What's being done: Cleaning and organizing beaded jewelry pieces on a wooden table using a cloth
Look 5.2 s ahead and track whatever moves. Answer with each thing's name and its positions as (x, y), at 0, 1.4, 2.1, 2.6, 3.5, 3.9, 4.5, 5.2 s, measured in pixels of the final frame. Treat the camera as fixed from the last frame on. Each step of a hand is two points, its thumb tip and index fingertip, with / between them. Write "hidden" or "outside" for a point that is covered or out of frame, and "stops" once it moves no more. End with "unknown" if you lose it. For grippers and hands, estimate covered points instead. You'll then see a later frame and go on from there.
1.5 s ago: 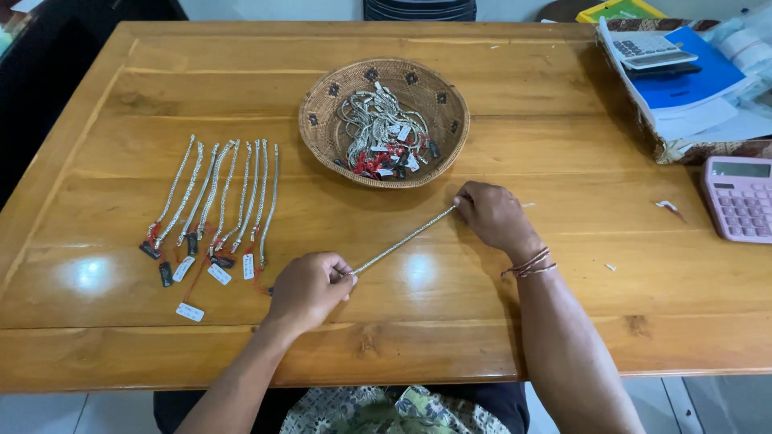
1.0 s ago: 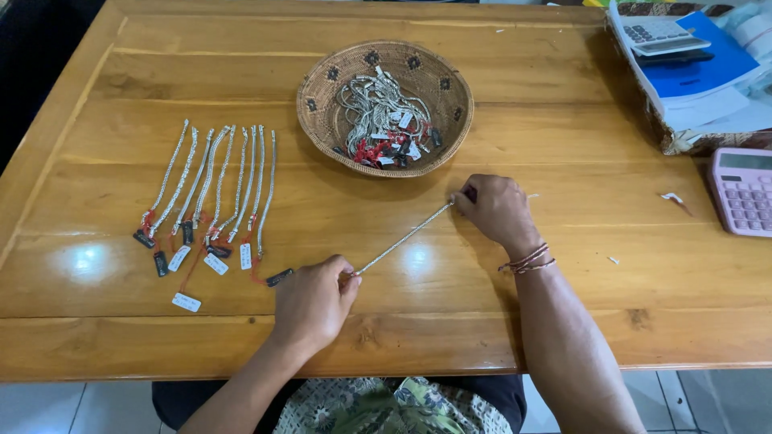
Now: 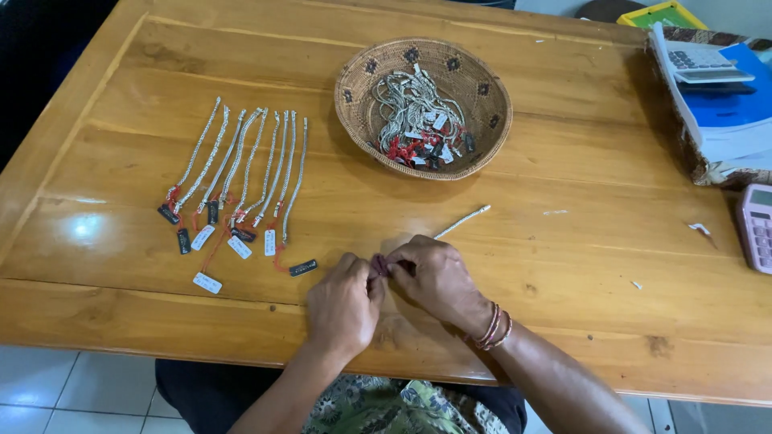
silver chain bracelet with black tag: (437, 236) (422, 250) (425, 247) (436, 242) (391, 271) (401, 262) (395, 268) (418, 255)
small purple polishing cloth: (380, 264) (474, 210) (467, 208) (377, 274) (396, 262) (405, 254) (407, 257) (430, 239)
right hand: (392, 268)/(390, 262) (479, 211)/(476, 210) (466, 207)/(471, 211) (389, 274)/(372, 263) (392, 257)/(418, 269) (411, 253)/(409, 256) (421, 262)/(403, 256) (438, 240)/(440, 246)

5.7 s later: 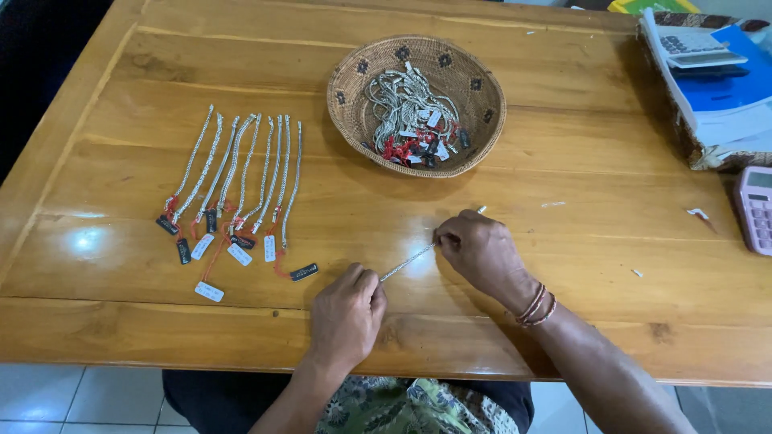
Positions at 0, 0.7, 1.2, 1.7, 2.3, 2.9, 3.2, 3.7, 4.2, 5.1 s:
silver chain bracelet with black tag: (421, 252) (404, 267) (423, 252) (425, 249) (420, 254) (438, 246) (440, 243) (437, 244) (437, 245) (422, 256)
small purple polishing cloth: (438, 237) (410, 257) (468, 216) (474, 220) (460, 235) (381, 272) (378, 279) (376, 279) (383, 274) (476, 224)
right hand: (450, 237)/(440, 242) (418, 258)/(413, 260) (474, 217)/(466, 211) (482, 223)/(477, 218) (466, 238)/(457, 231) (390, 276)/(384, 271) (387, 279)/(379, 274) (384, 280)/(377, 277) (392, 278)/(384, 273) (477, 227)/(475, 223)

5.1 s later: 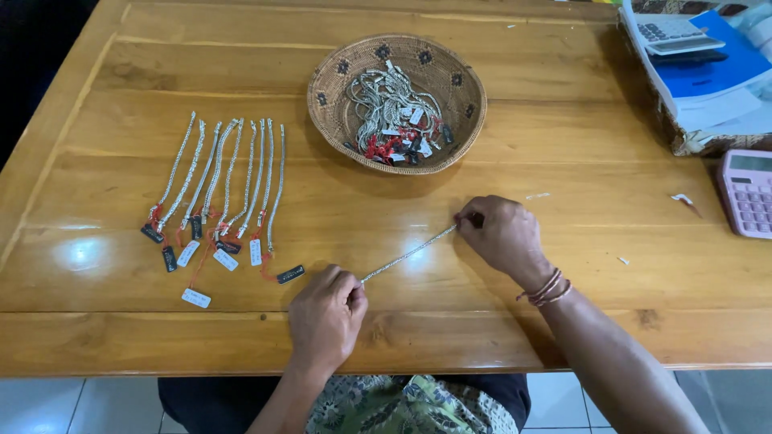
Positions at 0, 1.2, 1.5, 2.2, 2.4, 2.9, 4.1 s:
silver chain bracelet with black tag: (409, 253) (427, 247) (408, 255) (391, 264) (455, 218) (414, 239) (399, 266)
small purple polishing cloth: (462, 219) (367, 283) (455, 232) (498, 187) (494, 190) (429, 193) (436, 186)
left hand: (355, 289)/(354, 298) (359, 288)/(355, 296) (355, 288)/(351, 299) (460, 238)/(460, 229) (448, 219)/(446, 218) (432, 188)/(433, 192) (436, 190)/(441, 200)
right hand: (463, 222)/(462, 218) (376, 280)/(364, 275) (457, 235)/(454, 230) (507, 186)/(502, 185) (491, 197)/(493, 186) (430, 187)/(430, 173) (446, 177)/(436, 186)

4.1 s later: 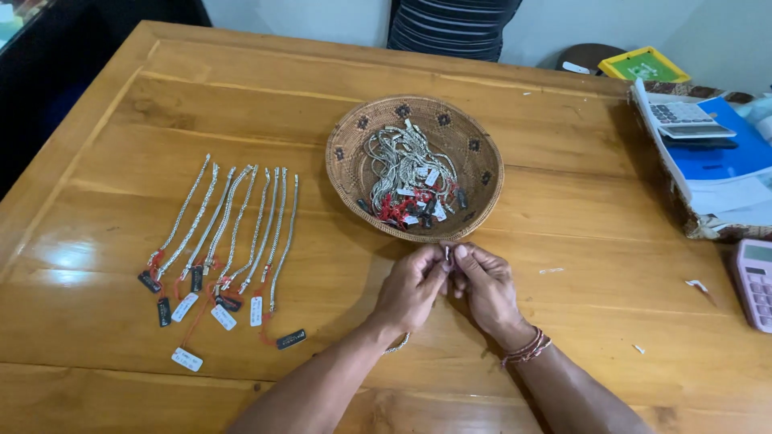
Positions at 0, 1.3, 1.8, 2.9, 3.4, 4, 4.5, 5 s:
silver chain bracelet with black tag: (405, 338) (448, 267) (451, 270) (459, 278) (464, 283) (449, 270) (454, 275) (432, 264)
small purple polishing cloth: (449, 254) (453, 264) (455, 268) (463, 274) (467, 275) (473, 271) (477, 260) (462, 274)
left hand: (449, 261)/(454, 272) (450, 266)/(458, 273) (449, 277)/(458, 280) (463, 283)/(466, 287) (468, 285)/(472, 292) (444, 270)/(455, 285) (452, 274)/(462, 299) (454, 266)/(458, 267)
right hand: (460, 246)/(449, 254) (451, 268)/(452, 259) (456, 265)/(460, 264) (473, 259)/(462, 265) (472, 257)/(461, 268) (473, 263)/(466, 255) (480, 254)/(467, 255) (467, 264)/(465, 255)

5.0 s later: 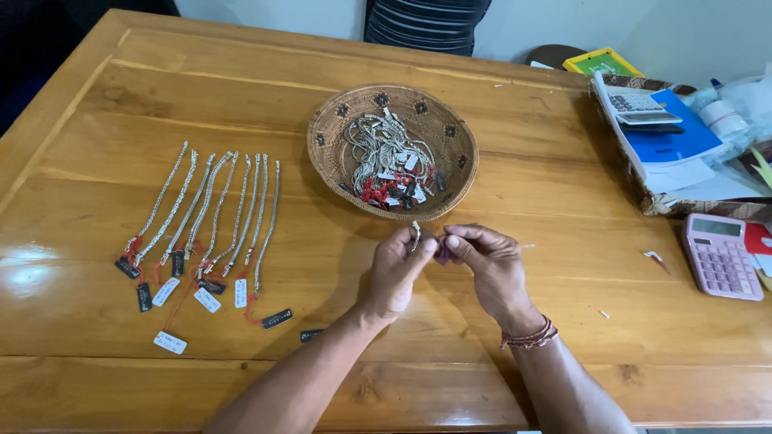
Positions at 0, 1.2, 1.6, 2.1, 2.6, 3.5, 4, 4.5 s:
silver chain bracelet with black tag: (415, 240) (405, 237) (431, 246) (435, 257) (445, 258) (435, 261) (379, 319) (429, 250)
small purple polishing cloth: (443, 250) (441, 247) (438, 254) (440, 256) (449, 247) (450, 243) (465, 240) (438, 251)
left hand: (436, 240)/(439, 242) (430, 232)/(431, 238) (433, 246)/(444, 266) (442, 244)/(454, 268) (442, 256)/(453, 278) (441, 258)/(446, 271) (443, 264)/(455, 274) (428, 245)/(436, 272)
right hand: (448, 241)/(445, 232) (457, 238)/(449, 239) (436, 254)/(437, 244) (438, 246)/(439, 253) (453, 234)/(441, 239) (446, 238)/(442, 256) (452, 231)/(444, 247) (435, 251)/(437, 225)

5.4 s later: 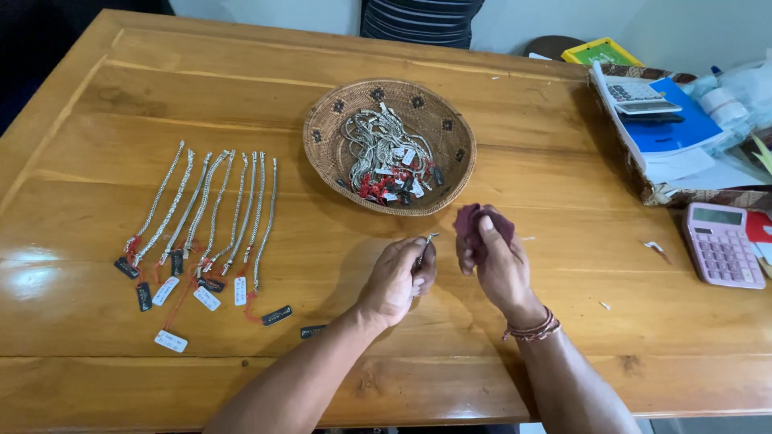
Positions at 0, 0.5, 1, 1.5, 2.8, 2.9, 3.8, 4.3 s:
silver chain bracelet with black tag: (422, 253) (431, 260) (440, 249) (426, 240) (424, 242) (425, 241) (353, 318) (352, 319)
small purple polishing cloth: (480, 229) (448, 239) (454, 234) (441, 246) (442, 244) (443, 237) (445, 248) (443, 251)
left hand: (424, 243)/(432, 262) (437, 245)/(439, 268) (444, 249)/(452, 268) (430, 240)/(442, 253) (432, 242)/(441, 258) (429, 243)/(438, 257) (446, 250)/(455, 267) (443, 247)/(451, 267)
right hand: (480, 213)/(466, 222) (446, 235)/(442, 246) (453, 224)/(447, 246) (429, 247)/(435, 220) (457, 227)/(435, 220) (447, 235)/(439, 226) (444, 231)/(436, 240) (446, 230)/(439, 243)

